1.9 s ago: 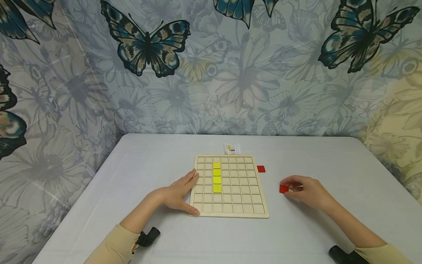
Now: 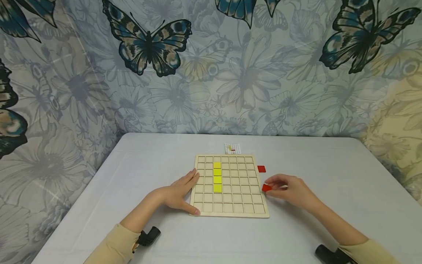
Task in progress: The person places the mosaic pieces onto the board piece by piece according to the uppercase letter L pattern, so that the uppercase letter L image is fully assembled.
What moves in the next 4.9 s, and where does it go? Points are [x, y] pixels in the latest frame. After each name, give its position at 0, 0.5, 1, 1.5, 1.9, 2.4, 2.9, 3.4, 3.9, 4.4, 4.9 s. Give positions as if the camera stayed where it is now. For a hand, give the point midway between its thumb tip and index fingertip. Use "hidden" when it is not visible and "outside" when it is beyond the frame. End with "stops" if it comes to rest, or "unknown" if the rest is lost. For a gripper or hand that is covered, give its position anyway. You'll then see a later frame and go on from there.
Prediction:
red square mosaic tile: [266, 188] [251, 189] [237, 190] [229, 189] stops
right hand: [272, 189] [258, 191] [244, 192] [234, 191] [233, 190] [233, 190] [239, 187] [249, 179] [261, 173] [266, 170] [267, 170]

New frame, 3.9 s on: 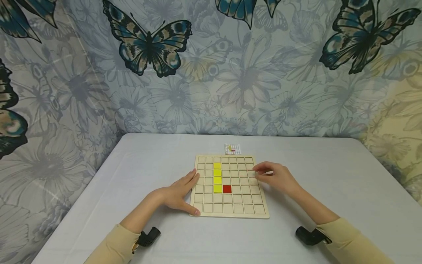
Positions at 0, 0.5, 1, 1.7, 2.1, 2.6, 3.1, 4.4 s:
red square mosaic tile: [262, 169] [262, 169] [261, 169] [263, 171] [262, 170] [253, 176] [243, 183] hidden
right hand: [261, 173] [266, 171] [267, 170] [270, 172] [268, 171] [259, 176] [249, 184] unknown

